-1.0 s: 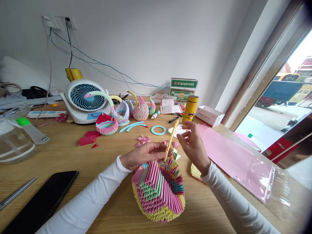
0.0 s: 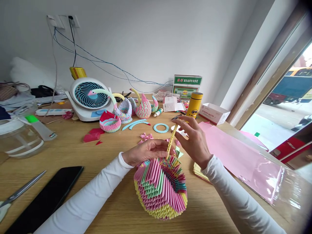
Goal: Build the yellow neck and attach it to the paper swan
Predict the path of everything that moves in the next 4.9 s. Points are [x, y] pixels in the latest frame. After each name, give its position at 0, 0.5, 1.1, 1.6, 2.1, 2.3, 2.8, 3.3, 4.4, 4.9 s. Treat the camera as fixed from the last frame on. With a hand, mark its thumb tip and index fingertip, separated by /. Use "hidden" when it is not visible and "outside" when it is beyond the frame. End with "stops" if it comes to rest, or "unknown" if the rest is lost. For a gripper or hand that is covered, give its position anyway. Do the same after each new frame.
large multicolored paper swan with yellow neck: [161, 185] [161, 183] [162, 187] [154, 177] [150, 182] [149, 190] [145, 174] [144, 175] [147, 171] [145, 172]
left hand: [170, 156]/[177, 150] [151, 137]/[160, 143] [146, 177]/[141, 160] [137, 150]/[146, 139] [128, 155]/[138, 145] [128, 173]/[133, 157] [206, 186]/[206, 174] [204, 182]/[197, 185] [200, 180]/[192, 185] [199, 177]/[193, 177]
right hand: [177, 131]/[172, 122] [188, 145]/[180, 148] [192, 162]/[182, 172] [187, 169]/[182, 181] [193, 169]/[185, 182] [243, 161]/[224, 169] [226, 196]/[221, 195] [215, 188]/[219, 197] [296, 181]/[233, 169] [284, 209]/[249, 189]

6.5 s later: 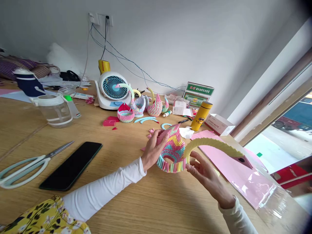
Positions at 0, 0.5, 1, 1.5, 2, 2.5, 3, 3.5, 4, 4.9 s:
large multicolored paper swan with yellow neck: [173, 151] [178, 126] [181, 121] [186, 149] [181, 155] [175, 146] [175, 146] [175, 146] [175, 146] [176, 143]
black smartphone: [74, 164] [74, 164] [74, 164] [74, 164] [74, 164] [74, 164] [74, 164] [74, 166] [89, 148] [98, 135]
left hand: [168, 135]/[167, 132] [176, 112]/[175, 111] [179, 113]/[177, 109] [179, 134]/[178, 128] [175, 143]/[174, 136] [172, 135]/[173, 130] [148, 165]/[146, 147] [60, 190]/[36, 171] [86, 161]/[70, 149] [178, 164]/[175, 150]
right hand: [187, 165]/[185, 153] [192, 137]/[188, 127] [191, 129]/[190, 122] [199, 158]/[196, 145] [193, 169]/[194, 156] [184, 163]/[186, 155] [186, 166]/[188, 154] [188, 166]/[191, 155] [191, 166]/[193, 154] [187, 155]/[187, 152]

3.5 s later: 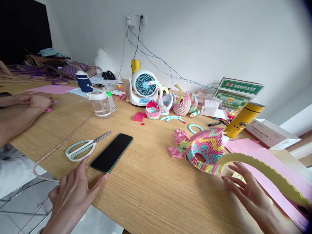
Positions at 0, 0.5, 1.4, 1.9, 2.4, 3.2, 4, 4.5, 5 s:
large multicolored paper swan with yellow neck: [206, 151] [206, 151] [209, 148] [207, 144] stops
black smartphone: [113, 152] [123, 138] [131, 128] stops
left hand: [104, 170]/[90, 151] [121, 149]/[110, 137] [214, 174]/[211, 158] [214, 171]/[210, 163] [214, 169]/[210, 159] [214, 165]/[209, 159] [215, 163]/[209, 161] [225, 161]/[224, 152] [226, 161]/[221, 156]
right hand: [228, 180]/[229, 166] [230, 180]/[232, 165] [225, 166]/[223, 162] [222, 170]/[218, 161] [220, 169]/[217, 160] [215, 164]/[211, 166] [224, 159]/[227, 144] stops

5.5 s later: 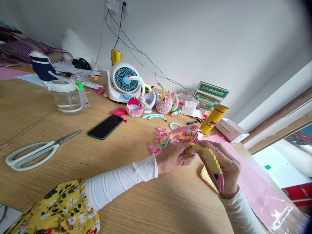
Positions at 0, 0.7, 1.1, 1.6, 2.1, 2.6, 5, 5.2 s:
left hand: [196, 156]/[196, 149] [191, 167]/[192, 149] [191, 166]/[190, 150] [191, 166]/[190, 152] [192, 165]/[191, 152] [202, 159]/[205, 140] [184, 200]/[179, 196] [178, 166]/[177, 158]
right hand: [197, 152]/[199, 143] [200, 151]/[199, 144] [199, 154]/[200, 145] [200, 153]/[199, 145] [206, 159]/[212, 142] [236, 165]/[228, 156] [200, 163]/[197, 156] [200, 161]/[195, 156]

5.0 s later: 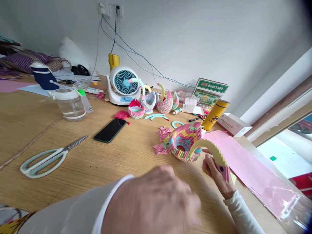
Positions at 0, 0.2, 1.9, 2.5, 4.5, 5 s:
left hand: [193, 195]/[187, 191] [184, 164]/[183, 155] [194, 164]/[187, 159] [197, 162]/[195, 151] [176, 143]/[180, 141] [190, 159]/[190, 155]
right hand: [205, 158]/[201, 152] [205, 157]/[200, 152] [201, 159]/[196, 153] [207, 159]/[205, 153] [211, 158]/[209, 153] [202, 159]/[200, 153]

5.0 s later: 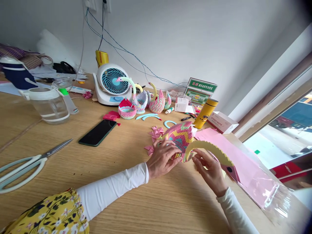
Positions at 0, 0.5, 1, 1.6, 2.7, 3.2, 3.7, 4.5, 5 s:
small pink folded paper triangle: hidden hidden hidden hidden hidden hidden [159, 149] [176, 174] [181, 170]
left hand: [182, 158]/[182, 154] [183, 157]/[182, 157] [183, 160]/[181, 156] [183, 160]/[181, 155] [151, 147]/[157, 150] [158, 153]/[157, 152] [161, 146]/[161, 147] [180, 171]/[180, 171] [180, 172]/[180, 173]
right hand: [194, 158]/[191, 151] [190, 158]/[186, 155] [190, 158]/[186, 155] [190, 157]/[186, 155] [195, 156]/[193, 150] [194, 157]/[193, 150] [200, 157]/[198, 150] [178, 178]/[178, 173] [182, 172]/[181, 171]

